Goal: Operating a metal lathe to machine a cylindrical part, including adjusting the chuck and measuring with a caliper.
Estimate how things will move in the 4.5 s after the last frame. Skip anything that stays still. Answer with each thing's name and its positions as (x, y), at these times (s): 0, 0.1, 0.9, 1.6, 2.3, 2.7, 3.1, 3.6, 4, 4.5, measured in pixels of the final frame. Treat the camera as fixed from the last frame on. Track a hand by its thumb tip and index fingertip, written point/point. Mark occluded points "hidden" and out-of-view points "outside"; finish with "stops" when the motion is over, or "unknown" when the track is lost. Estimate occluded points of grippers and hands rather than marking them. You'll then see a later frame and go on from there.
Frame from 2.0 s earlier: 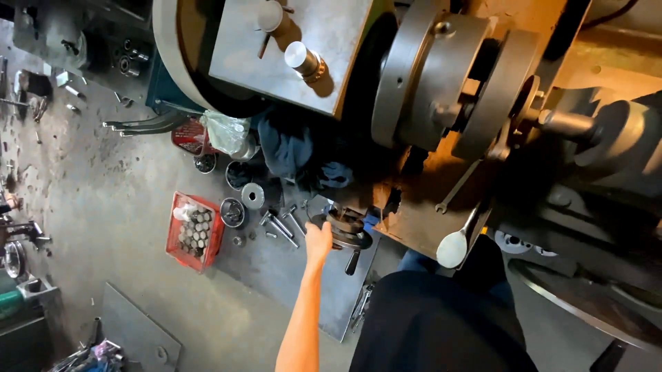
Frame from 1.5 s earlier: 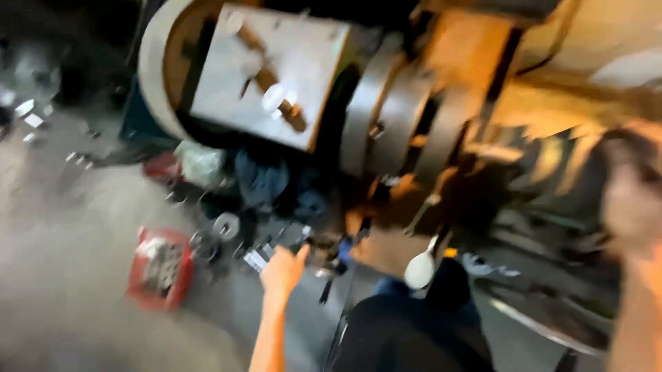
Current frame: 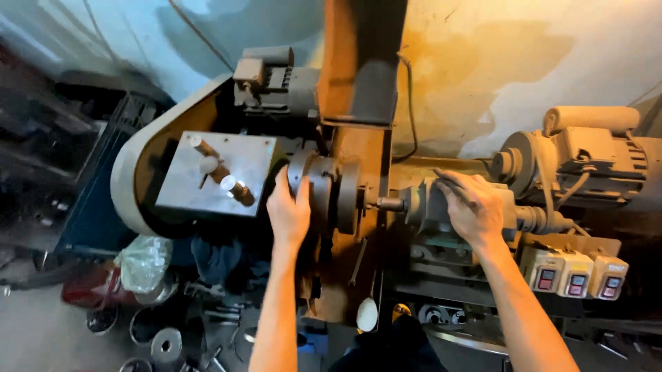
round steel lathe chuck: (325, 193) (323, 194) (312, 202) (312, 202) (325, 196) (323, 195) (324, 202) (328, 199) (325, 193) (323, 193)
dark metal rod: (455, 184) (456, 189) (458, 176) (458, 194) (459, 189) (455, 185) (417, 132) (374, 140) (439, 134) (448, 154)
metal handwheel with crank: (277, 337) (277, 337) (275, 348) (262, 348) (288, 341) stops
left hand: (306, 179)/(289, 170) (302, 200)/(286, 186) (262, 339)/(257, 348) (258, 317)/(240, 321) (302, 197)/(285, 183) (296, 202)/(281, 190) (313, 159)/(303, 161) (313, 157)/(301, 166) (305, 172)/(291, 165) (299, 200)/(289, 188)
right hand: (442, 184)/(443, 180) (442, 186)/(443, 180) (450, 178)/(452, 173) (441, 188)/(439, 182) (445, 182)/(445, 182) (441, 181)/(444, 179) (404, 134)/(403, 149) (359, 150)/(366, 165) (419, 144)/(425, 144) (436, 164)/(443, 169)

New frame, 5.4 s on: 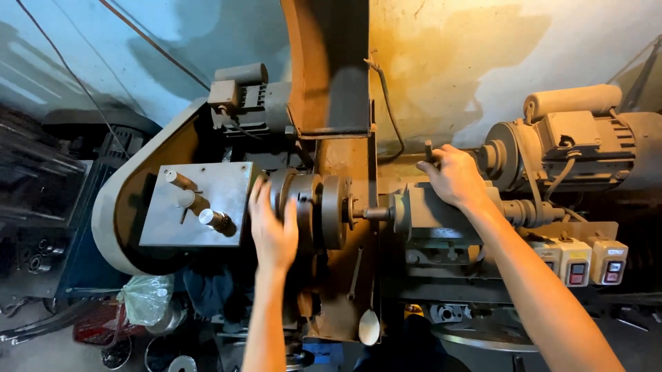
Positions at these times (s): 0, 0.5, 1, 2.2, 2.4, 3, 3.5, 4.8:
dark metal rod: (429, 155) (368, 137) (396, 129) (427, 152) (431, 151) (435, 149) (434, 150) (428, 153)
metal handwheel with crank: (294, 359) (294, 359) (294, 359) (294, 359) (294, 359) (279, 366) (276, 364) outside
left hand: (291, 202)/(267, 187) (291, 170)/(279, 179) (290, 169)/(277, 176) (282, 267)/(266, 253) (263, 325)/(253, 316) (266, 354)/(260, 362) (261, 354)/(248, 361) (288, 253)/(272, 240)
right hand: (423, 166)/(432, 167) (363, 134)/(359, 139) (383, 133)/(386, 130) (419, 161)/(426, 161) (422, 158)/(430, 156) (424, 156)/(429, 159) (424, 157)/(431, 161) (419, 164)/(430, 168)

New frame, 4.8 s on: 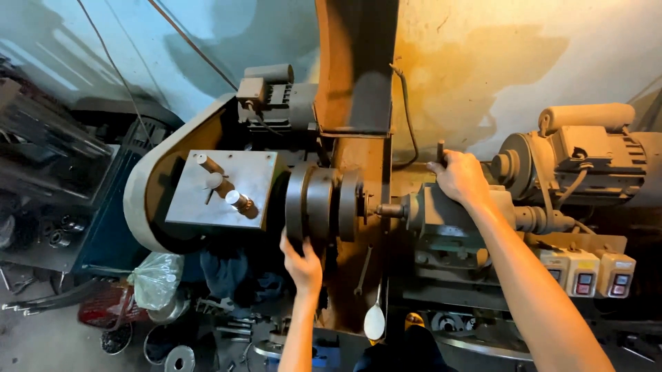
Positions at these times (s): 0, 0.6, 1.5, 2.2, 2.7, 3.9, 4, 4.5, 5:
round steel lathe chuck: (322, 205) (328, 200) (329, 203) (329, 203) (333, 203) (327, 203) (325, 206) (331, 207) (335, 206)
dark metal rod: (441, 156) (445, 153) (446, 157) (449, 157) (449, 155) (446, 156) (445, 156) (445, 156) (387, 148)
metal handwheel with crank: (274, 351) (278, 355) (281, 358) (279, 348) (308, 331) stops
left hand: (301, 240)/(287, 226) (314, 171)/(301, 169) (266, 349)/(261, 360) (268, 337)/(253, 355) (317, 164)/(303, 168) (309, 238)/(290, 223) (312, 256)/(294, 244) (319, 167)/(305, 163) (317, 166)/(303, 170)
right hand: (431, 166)/(441, 171) (434, 163)/(444, 169) (435, 166)/(443, 168) (437, 165)/(446, 165) (438, 162)/(447, 166) (436, 164)/(442, 169) (435, 164)/(441, 169) (434, 167)/(443, 172) (385, 134)/(387, 148)

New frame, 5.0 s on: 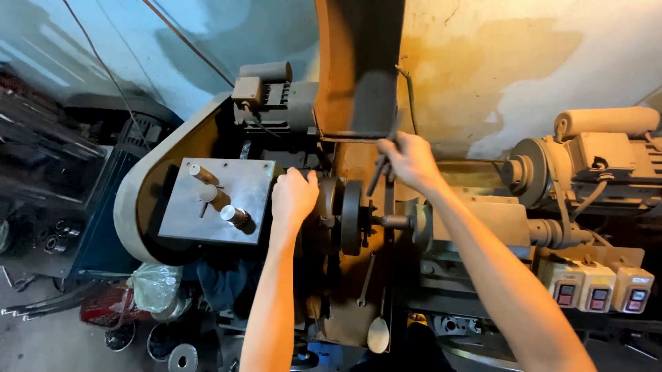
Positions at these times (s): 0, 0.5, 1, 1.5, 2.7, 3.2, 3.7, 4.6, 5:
dark metal rod: (383, 157) (371, 159) (449, 154) (454, 156) (453, 148) (370, 154) (419, 138) (453, 152) (448, 158)
left hand: (310, 175)/(296, 178) (311, 177)/(297, 181) (303, 232)/(285, 220) (317, 170)/(302, 162) (305, 222)/(282, 203) (317, 172)/(301, 183) (308, 183)/(293, 184) (310, 179)/(297, 179) (309, 275)/(297, 263)
right hand: (380, 142)/(382, 156) (363, 154)/(368, 169) (443, 165)/(449, 170) (446, 165)/(453, 174) (443, 153)/(450, 161) (363, 154)/(368, 169) (408, 144)/(415, 151) (448, 164)/(457, 166) (441, 168)/(454, 171)

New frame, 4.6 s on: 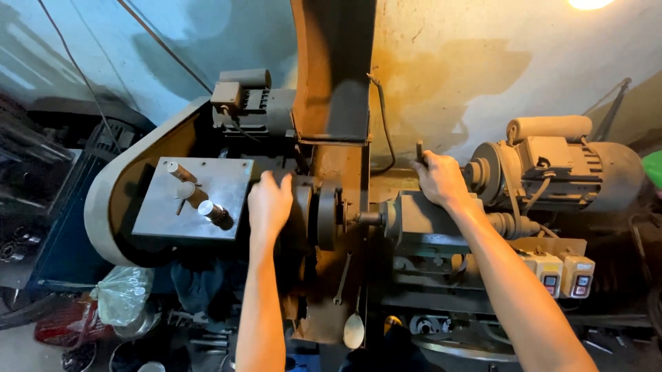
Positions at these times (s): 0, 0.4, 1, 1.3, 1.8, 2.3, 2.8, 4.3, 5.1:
dark metal rod: (420, 156) (416, 161) (425, 151) (363, 147) (418, 156) (419, 165) (419, 163) (377, 137) (420, 161)
left hand: (288, 179)/(275, 179) (286, 275)/(273, 263) (292, 171)/(283, 178) (296, 171)/(283, 177) (288, 183)/(275, 180) (283, 231)/(263, 217) (284, 230)/(266, 216) (292, 172)/(279, 176) (289, 183)/(276, 170)
right hand: (415, 167)/(424, 169) (410, 170)/(421, 173) (408, 155)/(413, 161) (358, 144)/(357, 152) (407, 162)/(410, 165) (410, 171)/(416, 176) (410, 167)/(415, 176) (369, 129)/(374, 143) (413, 167)/(423, 176)

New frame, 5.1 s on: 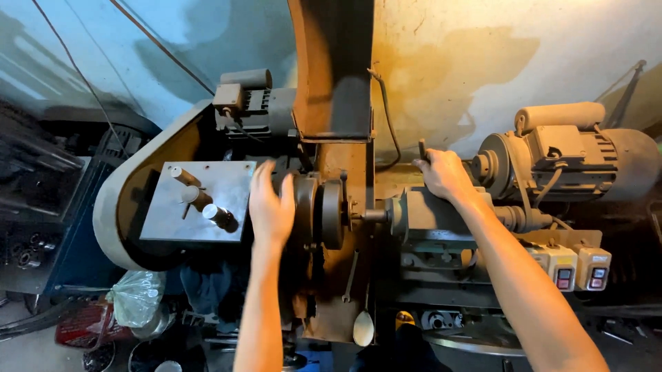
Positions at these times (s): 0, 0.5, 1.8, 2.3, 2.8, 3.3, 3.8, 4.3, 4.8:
dark metal rod: (423, 154) (420, 154) (417, 160) (418, 159) (419, 157) (479, 260) hidden hidden hidden
small open-end wrench: (351, 277) (351, 277) (351, 277) (351, 277) (351, 277) (351, 277) (348, 274) (350, 276) (362, 242)
left hand: (287, 182)/(273, 169) (293, 263)/(276, 250) (285, 172)/(268, 166) (284, 232)/(265, 221) (289, 167)/(273, 161) (291, 275)/(274, 264) (301, 158)/(282, 148) (292, 163)/(274, 173) (297, 166)/(279, 178)
right hand: (417, 160)/(427, 169) (416, 161)/(425, 170) (411, 162)/(409, 156) (410, 161)/(411, 158) (408, 159)/(410, 156) (462, 247)/(451, 244) (350, 292)/(346, 290) (352, 247)/(355, 245) (358, 238)/(363, 236)

